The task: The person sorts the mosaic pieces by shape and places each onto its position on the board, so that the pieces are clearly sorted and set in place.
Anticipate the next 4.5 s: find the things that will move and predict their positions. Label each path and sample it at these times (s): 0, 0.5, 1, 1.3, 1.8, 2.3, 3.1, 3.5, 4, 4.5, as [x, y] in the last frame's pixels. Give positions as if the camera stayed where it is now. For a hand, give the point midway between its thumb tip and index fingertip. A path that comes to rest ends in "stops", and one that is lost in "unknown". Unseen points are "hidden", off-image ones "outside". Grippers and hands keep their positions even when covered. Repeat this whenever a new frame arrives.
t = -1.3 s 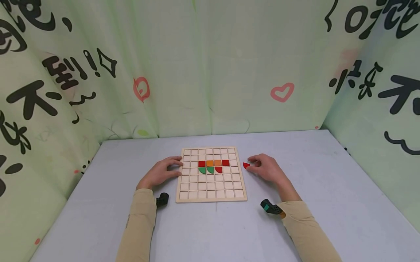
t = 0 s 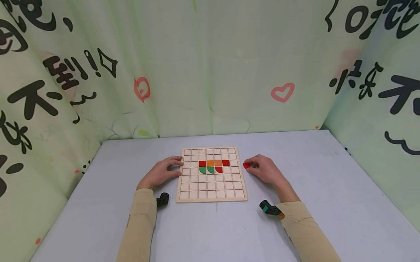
red quarter-circle mosaic piece: [247, 165] [247, 165] [246, 165] [243, 164] [239, 164] [233, 166] [229, 166] [227, 169] stops
right hand: [251, 165] [252, 165] [251, 164] [248, 163] [243, 164] [238, 165] [234, 165] stops

